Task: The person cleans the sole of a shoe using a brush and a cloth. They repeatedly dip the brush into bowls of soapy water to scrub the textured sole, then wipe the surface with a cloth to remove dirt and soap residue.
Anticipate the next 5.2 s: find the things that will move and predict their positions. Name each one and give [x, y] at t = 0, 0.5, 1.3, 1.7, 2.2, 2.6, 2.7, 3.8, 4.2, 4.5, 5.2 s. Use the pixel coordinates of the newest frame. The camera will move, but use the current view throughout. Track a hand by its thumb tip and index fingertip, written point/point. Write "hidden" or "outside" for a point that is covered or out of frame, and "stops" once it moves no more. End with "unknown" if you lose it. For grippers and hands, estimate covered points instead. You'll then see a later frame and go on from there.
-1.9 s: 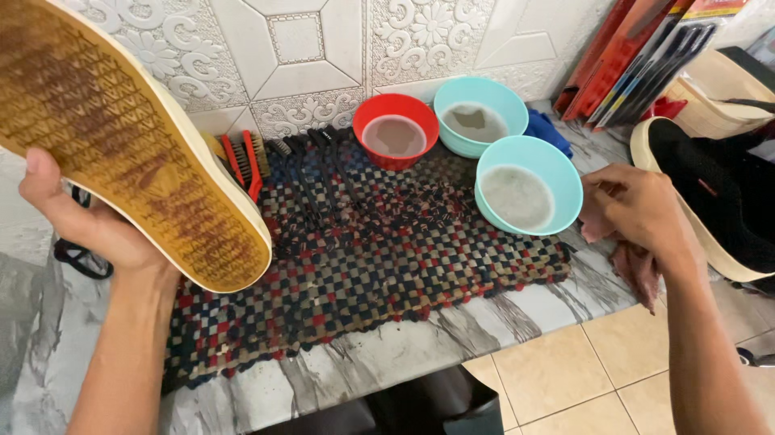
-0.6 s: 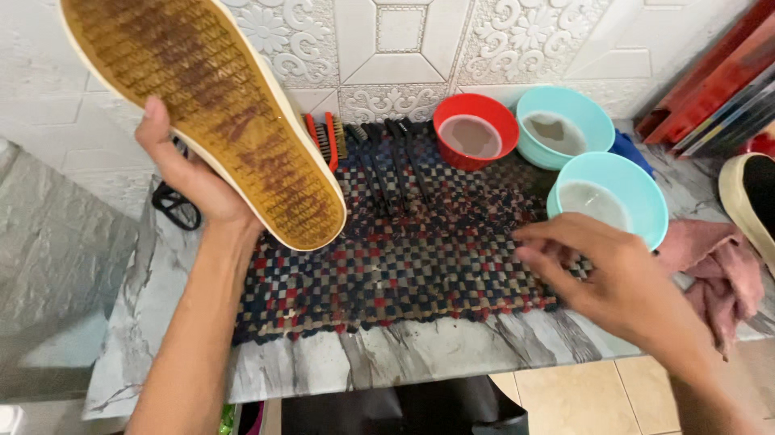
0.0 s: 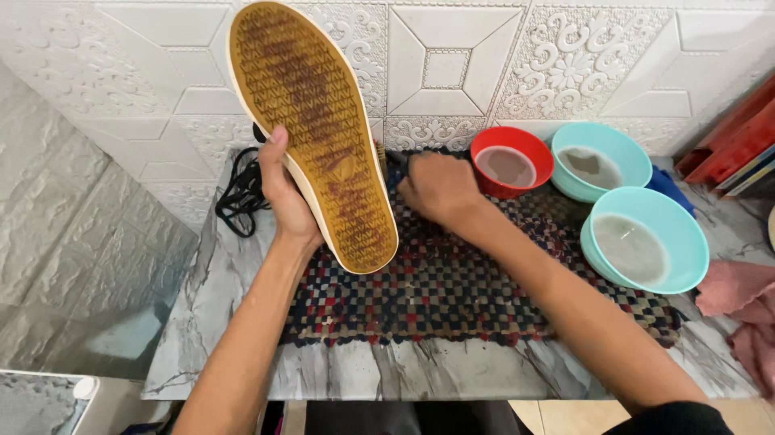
sneaker with tan rubber sole: [317, 133] [336, 139] [343, 143] [343, 145] [350, 149] [341, 145] [348, 144] [372, 161] [382, 157] [377, 164] [369, 157]
small black cleaning brush: [511, 178] [627, 161] [651, 153] [698, 232] [540, 166] [628, 167] [682, 198] [399, 254] [413, 216] [413, 204] [394, 223]
left hand: [292, 126]/[304, 102] [300, 145]/[334, 124] [304, 144]/[335, 120] [306, 144]/[337, 118] [312, 144]/[346, 125] [306, 144]/[341, 128] [311, 141]/[342, 125] [346, 151]/[373, 158] [360, 152]/[380, 156] [357, 152]/[376, 147] [352, 148]/[362, 135]
right hand: [406, 190]/[420, 184] [639, 164]/[639, 168] [675, 161]/[671, 153] [723, 237]/[714, 229] [549, 177]/[546, 170] [653, 179]/[643, 160] [714, 208]/[722, 202] [379, 277]/[416, 244] [396, 250]/[397, 209] [390, 247]/[396, 210] [407, 223]/[403, 214]

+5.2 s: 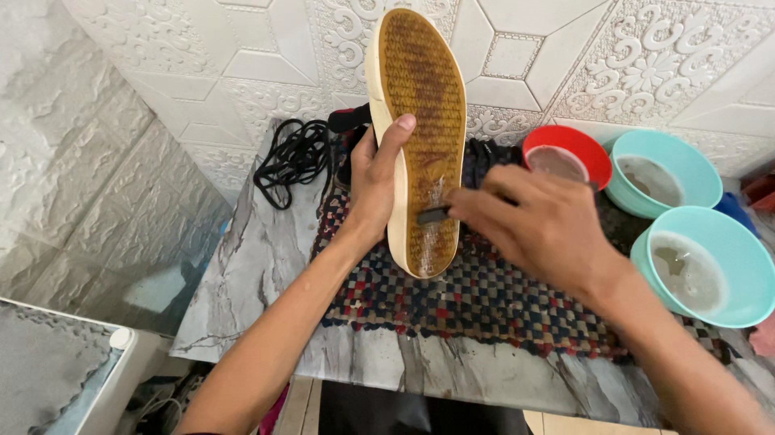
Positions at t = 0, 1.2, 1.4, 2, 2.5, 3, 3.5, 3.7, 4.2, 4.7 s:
sneaker with tan rubber sole: [424, 140] [415, 131] [398, 117] [444, 147] [443, 152] [436, 152] [424, 143] [420, 139] [408, 136] [412, 138]
small black cleaning brush: [446, 213] [461, 240] [519, 196] [463, 211] [450, 209] [438, 233] [512, 159] [623, 113] [670, 164] [593, 174]
left hand: [409, 128]/[418, 116] [415, 117]/[415, 141] [396, 109]/[394, 115] [445, 129]/[450, 144] [449, 128]/[444, 155] [423, 129]/[428, 145] [415, 117]/[421, 147] [397, 122]/[414, 132] [386, 121]/[402, 128] [392, 124]/[409, 130]
right hand: [458, 215]/[455, 204] [445, 243]/[438, 254] [500, 196]/[505, 195] [405, 241]/[452, 244] [388, 262]/[430, 253] [396, 263]/[433, 259] [458, 157]/[488, 184] [580, 107]/[603, 107] [686, 172]/[678, 170] [608, 184]/[594, 170]

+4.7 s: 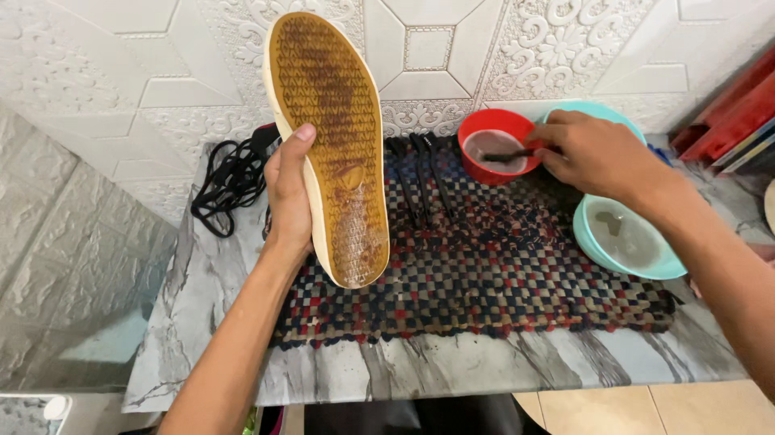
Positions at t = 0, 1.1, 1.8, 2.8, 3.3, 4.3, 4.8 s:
sneaker with tan rubber sole: [334, 147] [329, 146] [342, 154] [353, 155] [346, 160] [311, 133] [333, 112]
small black cleaning brush: [528, 152] [579, 183] [414, 201] [403, 230] [404, 252] [498, 256] [493, 256]
pink cloth: [685, 285] [685, 285] [685, 285] [685, 285] [685, 285] [685, 285] [761, 279]
left hand: [309, 137]/[331, 139] [301, 138]/[330, 135] [316, 140]/[345, 148] [327, 141]/[348, 155] [321, 140]/[344, 152] [272, 131]/[304, 100] [295, 108]/[335, 78]
right hand: [542, 160]/[529, 148] [620, 212]/[597, 189] [376, 253]/[388, 239] [367, 276]/[391, 263] [376, 269]/[396, 262] [547, 285]/[542, 259] [743, 287]/outside

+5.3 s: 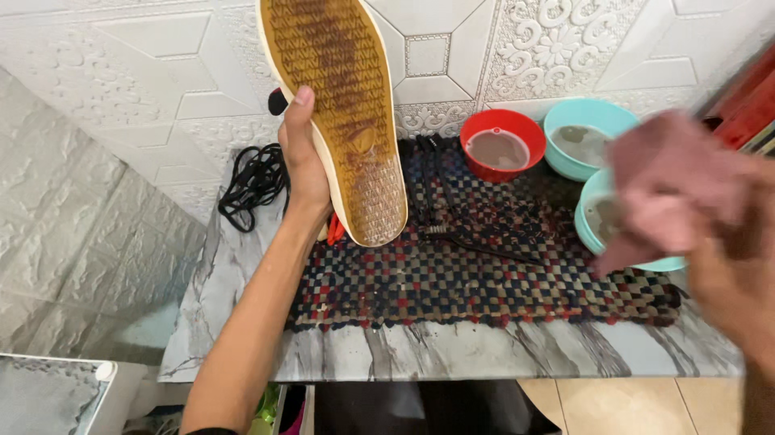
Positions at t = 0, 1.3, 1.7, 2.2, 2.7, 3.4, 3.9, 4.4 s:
sneaker with tan rubber sole: [339, 109] [316, 122] [285, 121] [333, 124] [305, 115] [307, 119] [278, 117] [312, 124]
pink cloth: [668, 187] [324, 211] [445, 154] [372, 169] [336, 236] [315, 271] [352, 248] [423, 125]
left hand: [306, 99]/[335, 86] [291, 104]/[311, 136] [276, 102]/[287, 109] [298, 131]/[315, 126] [290, 117]/[322, 118] [288, 105]/[314, 115] [252, 97]/[277, 131] [276, 121]/[307, 98]
right hand: [616, 220]/[644, 170] [355, 233]/[341, 212] [480, 155]/[484, 136] [396, 207]/[390, 187] [373, 238]/[374, 217] [350, 283]/[372, 266] [383, 253]/[397, 238] [464, 151]/[467, 129]

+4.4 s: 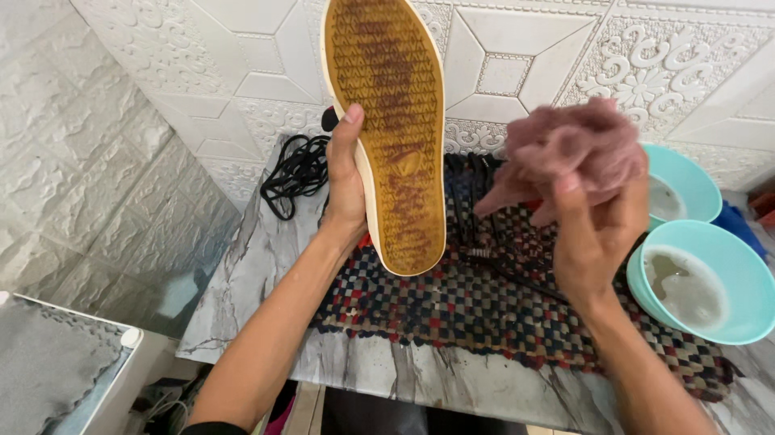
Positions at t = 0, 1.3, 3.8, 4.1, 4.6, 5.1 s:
sneaker with tan rubber sole: [391, 127] [444, 166] [382, 131] [394, 133] [397, 140] [403, 153]
small black cleaning brush: [518, 277] [518, 277] [518, 277] [518, 277] [585, 197] [705, 194]
pink cloth: [563, 155] [461, 177] hidden outside stops
left hand: [359, 118]/[389, 100] [427, 161]/[435, 179] [338, 130]/[358, 97] [359, 138]/[381, 123] [356, 131]/[389, 116] [360, 142]/[390, 121]
right hand: [559, 183]/[563, 161] [479, 173]/[466, 155] unknown

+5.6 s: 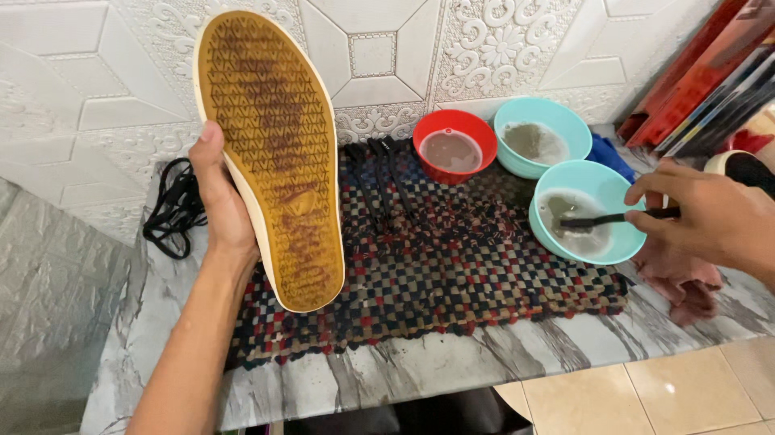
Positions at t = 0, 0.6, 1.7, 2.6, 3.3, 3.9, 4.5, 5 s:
sneaker with tan rubber sole: [279, 157] [311, 178] [317, 191] [319, 187] [290, 168] [292, 171] [305, 175] [311, 190]
small black cleaning brush: [624, 217] [506, 140] [362, 163] [387, 180] [568, 128] [488, 131] [622, 201] [437, 121]
left hand: [212, 136]/[259, 113] [252, 135]/[310, 133] [274, 148]/[321, 144] [270, 143]/[311, 135] [221, 141]/[278, 114] [229, 145]/[272, 124] [251, 143]/[304, 133] [260, 147]/[315, 137]
right hand: [635, 218]/[636, 208] [508, 151]/[513, 135] [337, 193]/[380, 159] [358, 203]/[398, 183] [583, 139]/[570, 137] [499, 150]/[486, 138] [633, 223]/[632, 201] [403, 133]/[440, 143]

